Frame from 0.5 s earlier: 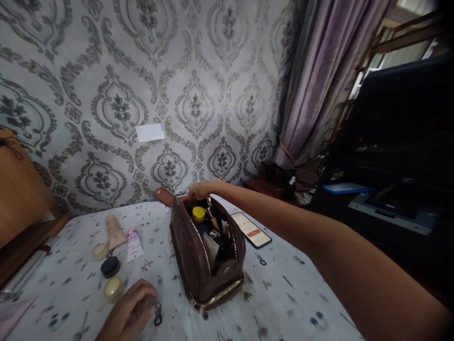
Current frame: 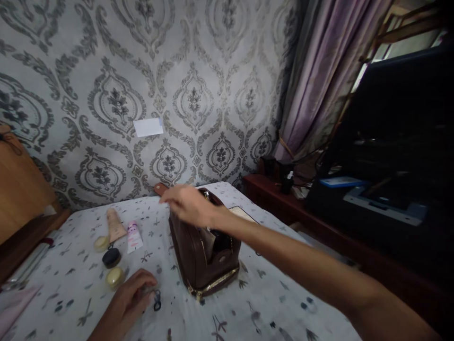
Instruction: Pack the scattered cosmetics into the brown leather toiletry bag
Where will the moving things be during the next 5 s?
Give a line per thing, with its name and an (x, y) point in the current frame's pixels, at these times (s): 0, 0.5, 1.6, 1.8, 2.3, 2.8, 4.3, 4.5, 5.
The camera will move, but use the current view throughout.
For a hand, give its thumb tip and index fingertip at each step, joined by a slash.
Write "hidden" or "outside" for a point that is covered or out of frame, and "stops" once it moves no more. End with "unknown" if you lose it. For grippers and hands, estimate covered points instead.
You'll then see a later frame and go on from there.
black-lidded round jar: (111, 257) (111, 257) (111, 257) (111, 257) (111, 257) (111, 257) (131, 264) (132, 266) (138, 259)
small cream jar with yellow lid: (114, 277) (114, 277) (90, 277) (94, 281) (99, 282) (99, 278) hidden hidden hidden
left hand: (153, 290)/(156, 291) (140, 283)/(143, 286) (86, 271)/(86, 275) (99, 285)/(97, 279) (96, 294)/(103, 277) (99, 282)/(101, 276) (127, 272)/(130, 259) (127, 275)/(132, 262) (132, 275)/(125, 249)
right hand: (173, 201)/(159, 205) (125, 289)/(113, 296) (129, 279)/(125, 278) (128, 280)/(124, 278) (128, 280)/(122, 279) (128, 282)/(122, 280) (128, 277)/(133, 257) (126, 280)/(132, 257) (131, 268)/(136, 259)

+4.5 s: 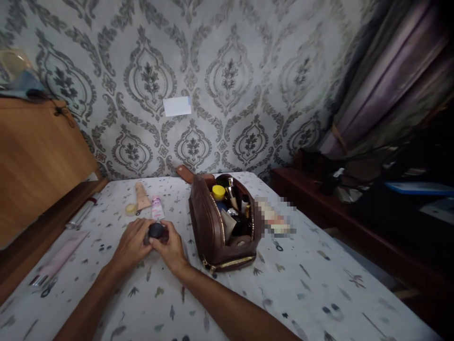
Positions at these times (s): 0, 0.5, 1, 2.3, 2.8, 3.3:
black-lidded round jar: (156, 231) (161, 227) (155, 205) hidden hidden hidden
left hand: (153, 236)/(156, 227) (156, 238)/(151, 216) (155, 237)/(152, 220) (160, 238)/(159, 227) (160, 240)/(159, 230) (156, 243)/(157, 231)
right hand: (151, 240)/(157, 223) (156, 232)/(160, 226) (160, 201)/(162, 199) (210, 192)/(207, 184) (210, 193)/(203, 185) (208, 183)/(205, 181)

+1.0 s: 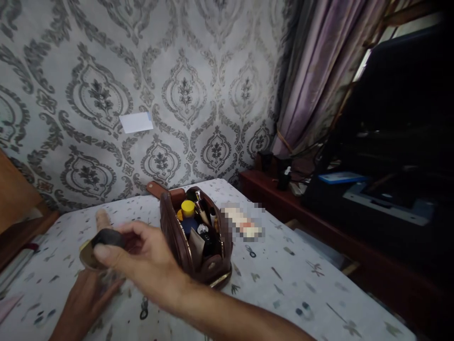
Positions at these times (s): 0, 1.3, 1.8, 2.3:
left hand: (116, 280)/(112, 258) (122, 281)/(121, 265) (122, 283)/(122, 268) (120, 286)/(120, 269)
right hand: (92, 250)/(104, 241) (179, 209)/(175, 201) (180, 210)/(173, 202) (176, 200)/(173, 198)

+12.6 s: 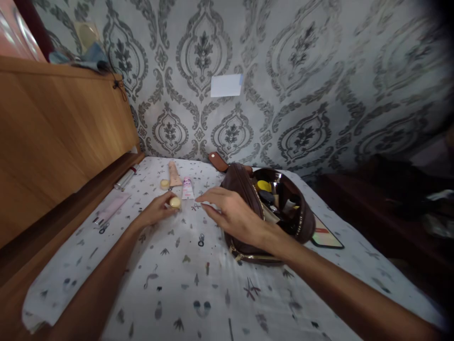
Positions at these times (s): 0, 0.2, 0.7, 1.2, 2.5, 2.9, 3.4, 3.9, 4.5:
small cream jar with yellow lid: (175, 203) (182, 205) (187, 213) (192, 208) (256, 154) (255, 168) hidden hidden hidden
left hand: (178, 209)/(178, 203) (183, 212)/(185, 205) (189, 222)/(189, 214) (184, 221)/(187, 217) (193, 211)/(196, 220) (192, 211)/(195, 221) (194, 213)/(196, 222) stops
right hand: (203, 204)/(195, 205) (191, 211)/(184, 199) (186, 217)/(188, 207) (194, 206)/(192, 205) (256, 161)/(257, 151) (257, 170)/(255, 167) (253, 187)/(245, 177) (255, 191)/(247, 179) (254, 175)/(252, 172)

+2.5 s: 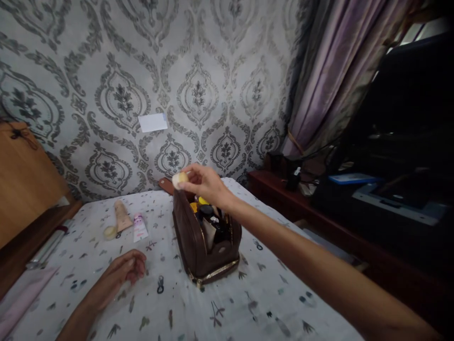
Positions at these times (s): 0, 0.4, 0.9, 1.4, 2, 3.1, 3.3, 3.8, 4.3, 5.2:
small cream jar with yellow lid: (179, 180) (192, 188) hidden hidden hidden (193, 199) stops
small cream jar with yellow lid: (110, 232) (110, 232) (110, 232) (110, 232) (110, 232) (111, 230) (110, 232) (138, 244) (152, 266) (179, 223)
left hand: (137, 256)/(146, 264) (138, 256)/(146, 264) (141, 257)/(147, 266) (141, 257)/(148, 266) (141, 257)/(148, 265) (116, 233)/(108, 223) (114, 234)/(110, 227) (132, 246)/(137, 246) (155, 275)/(155, 259) (154, 282)/(146, 254)
right hand: (178, 188)/(178, 178) (192, 190)/(191, 187) (194, 205)/(187, 197) (196, 209)/(188, 199) (190, 195)/(190, 193) outside (130, 302)/(117, 304) (148, 266)/(146, 263) (148, 274)/(151, 260) (176, 233)/(182, 217)

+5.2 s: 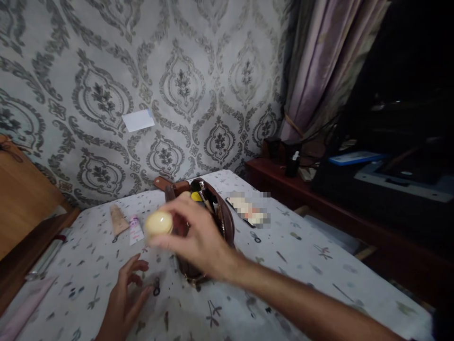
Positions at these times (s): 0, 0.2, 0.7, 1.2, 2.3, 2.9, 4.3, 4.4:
small cream jar with yellow lid: (159, 225) (181, 179) (177, 188) (150, 247) (144, 293) (148, 290) (136, 315) (136, 316)
left hand: (146, 285)/(138, 257) (150, 281)/(145, 258) (153, 280)/(152, 263) (153, 259)/(142, 236) (155, 296)/(151, 265) (156, 293)/(158, 272) (154, 251)/(162, 245) (162, 243)/(167, 229)
right hand: (144, 240)/(156, 220) (176, 184)/(183, 181) (174, 183)/(173, 187) (146, 256)/(143, 240) (152, 293)/(154, 278) (154, 295)/(155, 276) (149, 326)/(147, 292) (151, 325)/(148, 290)

